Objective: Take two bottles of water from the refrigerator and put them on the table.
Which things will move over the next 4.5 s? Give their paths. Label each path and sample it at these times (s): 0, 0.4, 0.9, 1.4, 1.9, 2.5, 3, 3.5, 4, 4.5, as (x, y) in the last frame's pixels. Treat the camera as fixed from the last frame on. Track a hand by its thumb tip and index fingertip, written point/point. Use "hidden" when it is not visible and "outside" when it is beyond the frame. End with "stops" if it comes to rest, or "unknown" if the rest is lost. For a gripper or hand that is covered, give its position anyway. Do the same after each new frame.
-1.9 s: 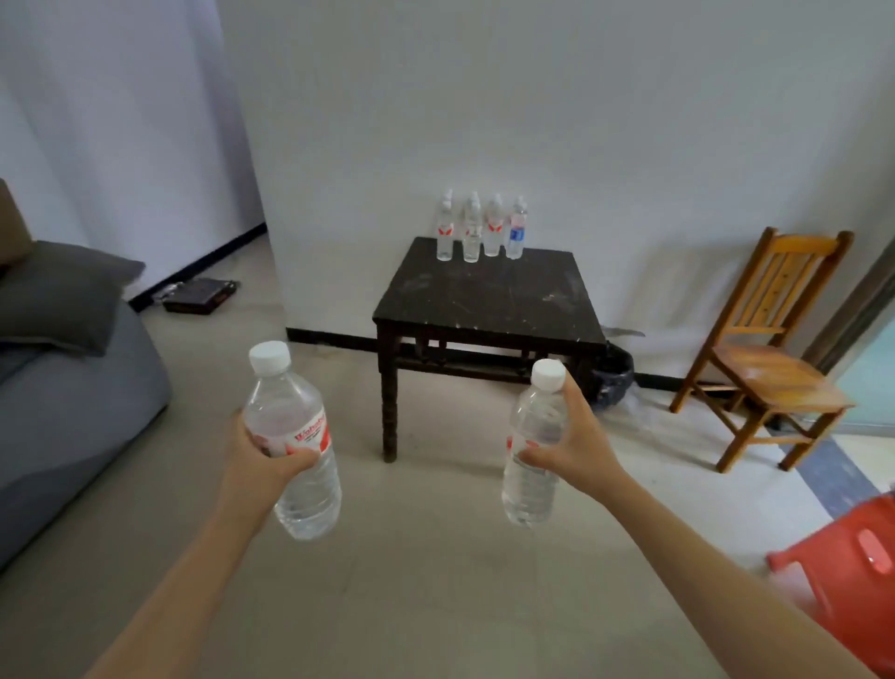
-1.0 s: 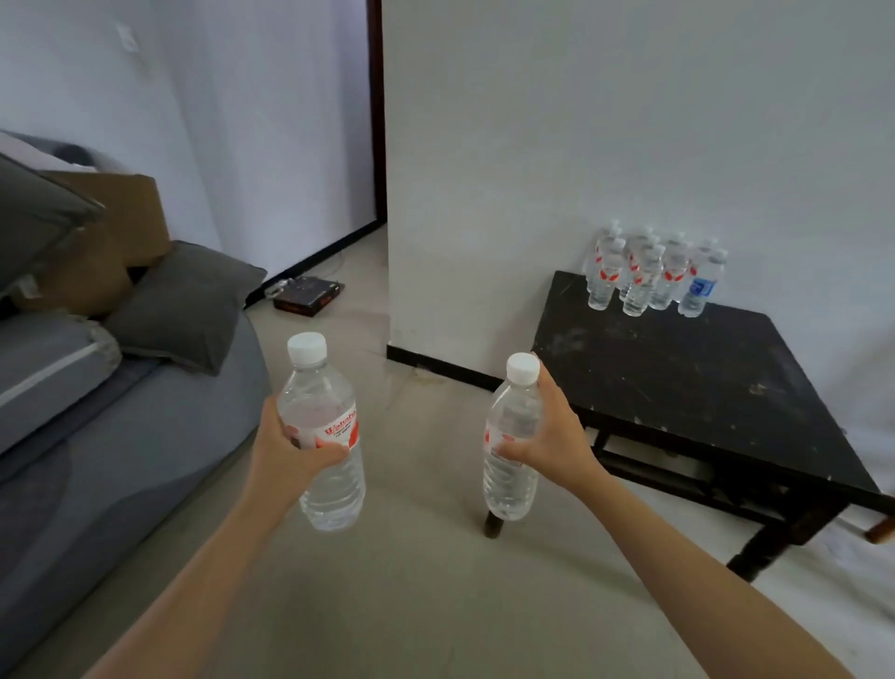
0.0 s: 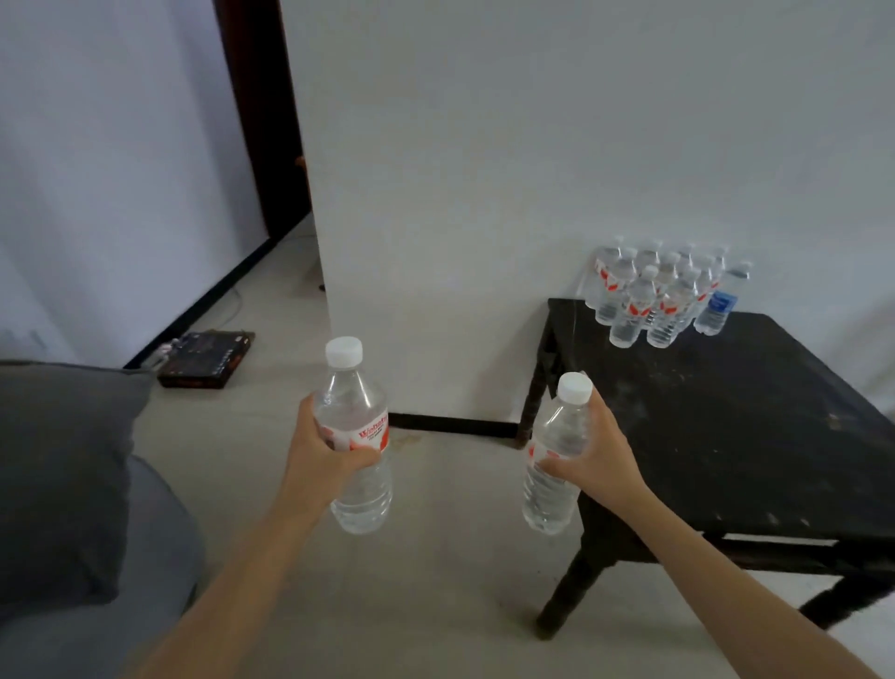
clear water bottle with red label: (352, 437) (375, 350) (430, 267) (551, 265) (671, 282) (728, 285) (715, 303) (713, 305) (711, 273) (705, 271)
clear water bottle with red label: (557, 455) (531, 379) (547, 327) (653, 374) (737, 391) (775, 364) (748, 336) (742, 330) (754, 323) (754, 323)
left hand: (383, 454)/(343, 394) (397, 355)/(369, 315) (441, 274)/(432, 248) (560, 284)/(563, 261) (671, 314)/(682, 291) (731, 317)/(729, 299) (721, 328)/(707, 300) (714, 331)/(699, 307) (707, 336)/(695, 334) (690, 323)/(685, 325)
right hand: (531, 456)/(573, 376) (505, 370)/(542, 314) (514, 301)/(553, 281) (626, 339)/(683, 321) (718, 351)/(780, 341) (754, 330)/(808, 310) (735, 311)/(769, 306) (727, 304)/(764, 298) (714, 280)/(725, 276) (723, 283)/(726, 276)

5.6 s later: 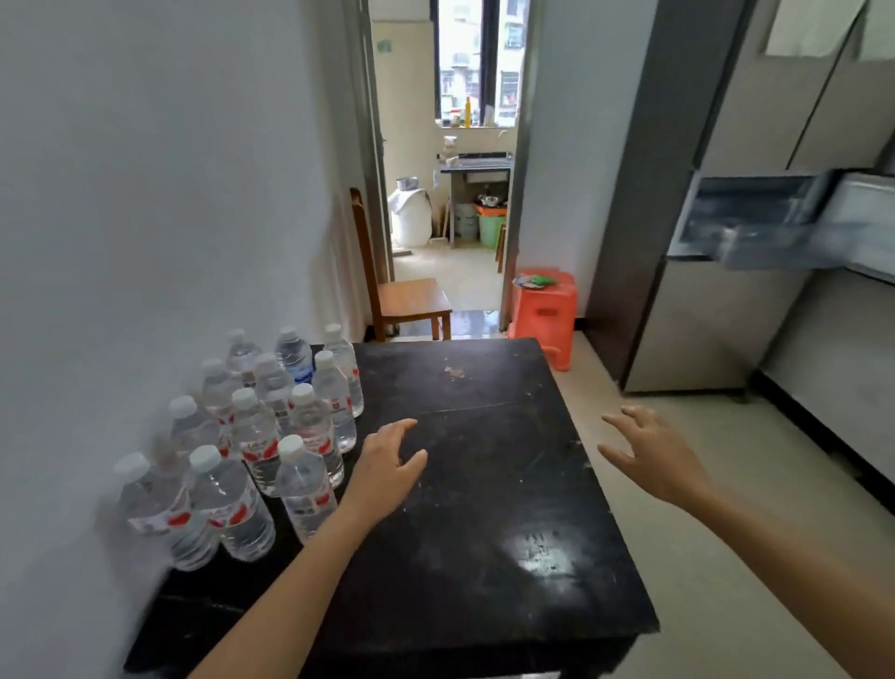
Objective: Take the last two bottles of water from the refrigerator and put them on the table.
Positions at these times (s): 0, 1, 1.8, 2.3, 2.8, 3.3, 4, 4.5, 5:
left hand: (423, 446)/(413, 413) outside outside outside outside outside (876, 234)/(862, 223) (773, 214)/(763, 207) (754, 216)/(729, 223)
right hand: (595, 439)/(600, 406) outside outside outside outside outside outside (815, 206)/(807, 199) (771, 227)/(763, 225)

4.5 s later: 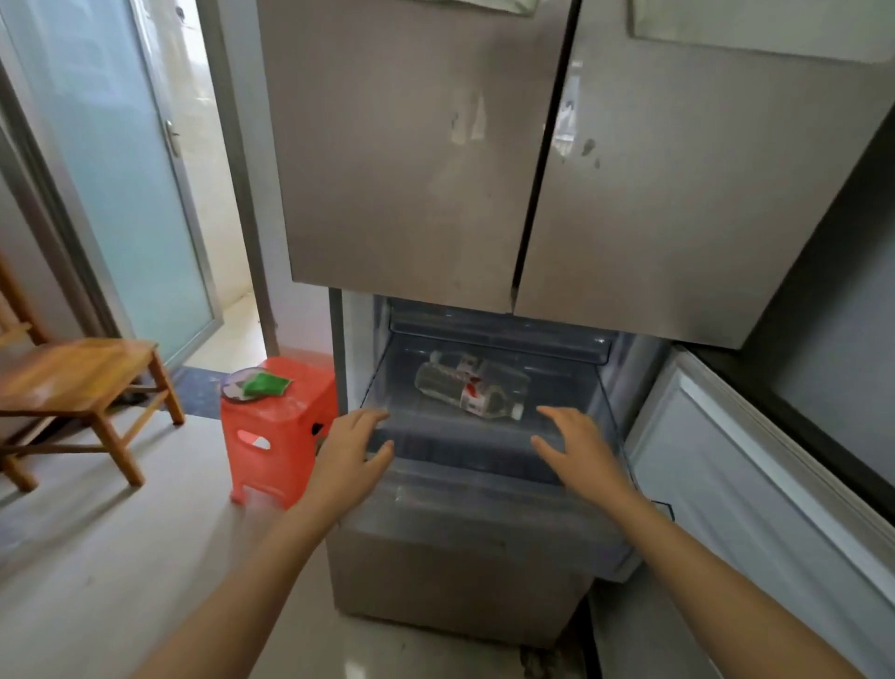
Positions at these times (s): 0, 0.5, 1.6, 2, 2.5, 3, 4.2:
clear water bottle with red label: (467, 392) (467, 392) (454, 402) (387, 404) (373, 405) (373, 406) (255, 357)
clear water bottle with red label: (482, 371) (482, 371) (482, 371) (482, 371) (482, 371) (449, 447) (416, 324)
left hand: (389, 442)/(388, 413) (396, 418)/(385, 407) (409, 432)/(391, 388) (408, 437)/(394, 391) (396, 424)/(370, 385) (394, 425)/(370, 388) (284, 331)/(250, 301)
right hand: (532, 435)/(536, 402) (515, 422)/(517, 408) (460, 383)/(471, 380) (378, 387)/(392, 377) (442, 428)/(459, 396) (426, 458)/(433, 423) (396, 339)/(424, 281)

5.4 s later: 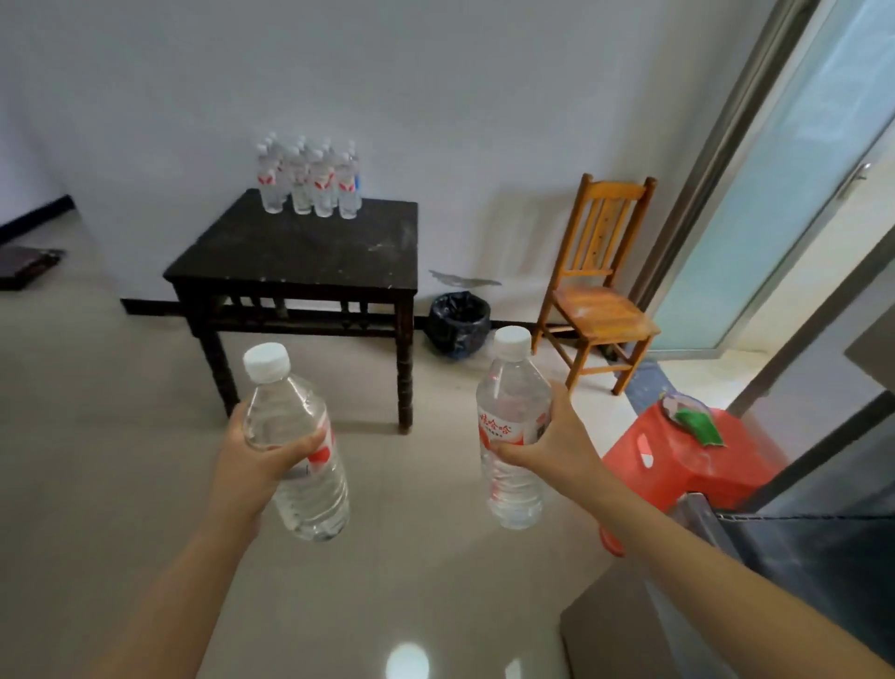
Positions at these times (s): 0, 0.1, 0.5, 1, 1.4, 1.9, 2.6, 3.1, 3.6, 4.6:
clear water bottle with red label: (296, 445) (226, 452) outside outside outside outside outside (30, 193) (147, 182) (234, 189)
clear water bottle with red label: (513, 430) (432, 432) (11, 445) outside outside outside outside (87, 165) (180, 167) (289, 186)
left hand: (326, 442)/(295, 396) (250, 446)/(228, 402) outside outside outside outside outside (17, 166)/(27, 168) (134, 158)/(144, 168) (230, 175)/(236, 166)
right hand: (484, 444)/(520, 386) (423, 443)/(462, 382) (84, 458)/(150, 384) outside outside outside outside/(43, 188) (99, 180)/(137, 169) (184, 178)/(215, 176) (280, 186)/(302, 184)

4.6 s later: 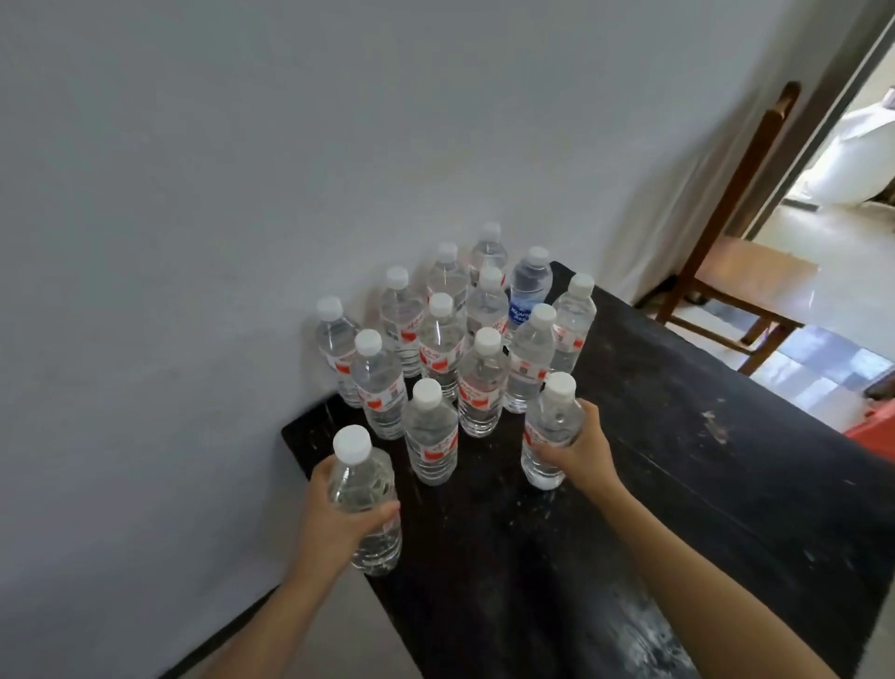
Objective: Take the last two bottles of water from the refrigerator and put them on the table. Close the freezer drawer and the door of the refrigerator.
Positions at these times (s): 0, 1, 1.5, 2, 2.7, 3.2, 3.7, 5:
clear water bottle with red label: (365, 501) (467, 511) (500, 507) (486, 491) (487, 490) (487, 490) (487, 490) hidden
clear water bottle with red label: (551, 431) (570, 416) (570, 416) (570, 416) (570, 416) (570, 416) (570, 416) hidden
left hand: (398, 511)/(357, 460) (487, 550)/(468, 474) (346, 484)/(337, 444) (286, 450)/(280, 419) (410, 519)/(429, 485) outside unknown
right hand: (530, 443)/(564, 402) (439, 478)/(462, 457) (485, 474)/(507, 464) (476, 458)/(496, 446) outside unknown

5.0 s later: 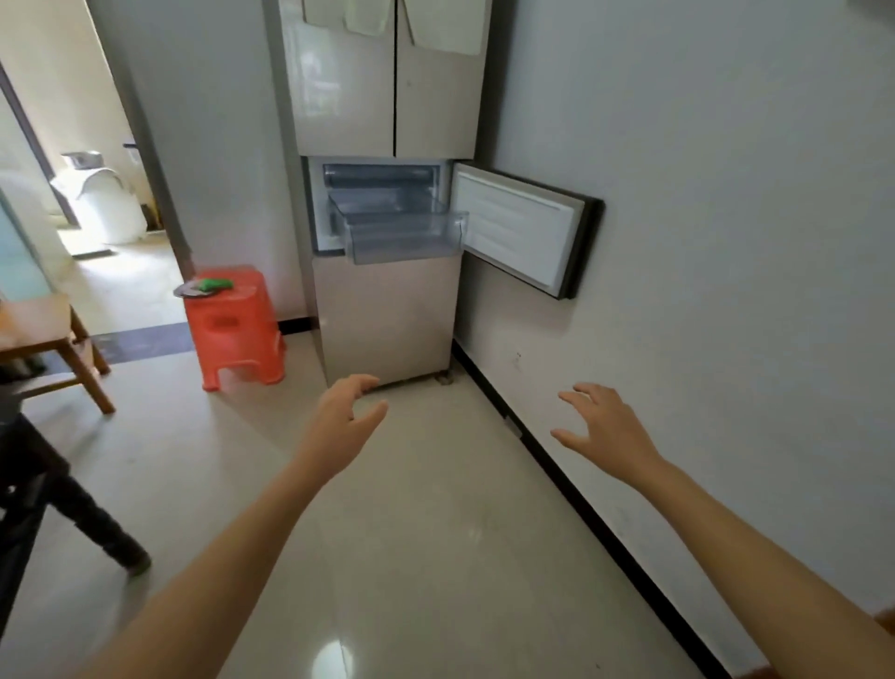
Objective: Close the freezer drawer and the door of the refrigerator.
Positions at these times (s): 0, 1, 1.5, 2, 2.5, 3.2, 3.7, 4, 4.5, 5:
clear plastic freezer drawer: (399, 230) (399, 230) (399, 230) (399, 230) (399, 230) (390, 210) (387, 207) stops
left hand: (382, 400)/(377, 379) (402, 287)/(396, 282) (413, 251)/(405, 246) (401, 247)/(384, 242) (380, 247)/(372, 224) (373, 231)/(356, 207) (368, 217)/(354, 190) (366, 217)/(352, 193) (382, 212)/(368, 197) (419, 197)/(405, 180)
right hand: (551, 424)/(559, 385) (495, 294)/(496, 282) (476, 247)/(474, 237) (442, 234)/(440, 220) (438, 236)/(434, 216) (421, 230)/(413, 199) (416, 226)/(406, 196) (417, 229)/(408, 203) (439, 216)/(437, 196) (490, 190)/(494, 176)

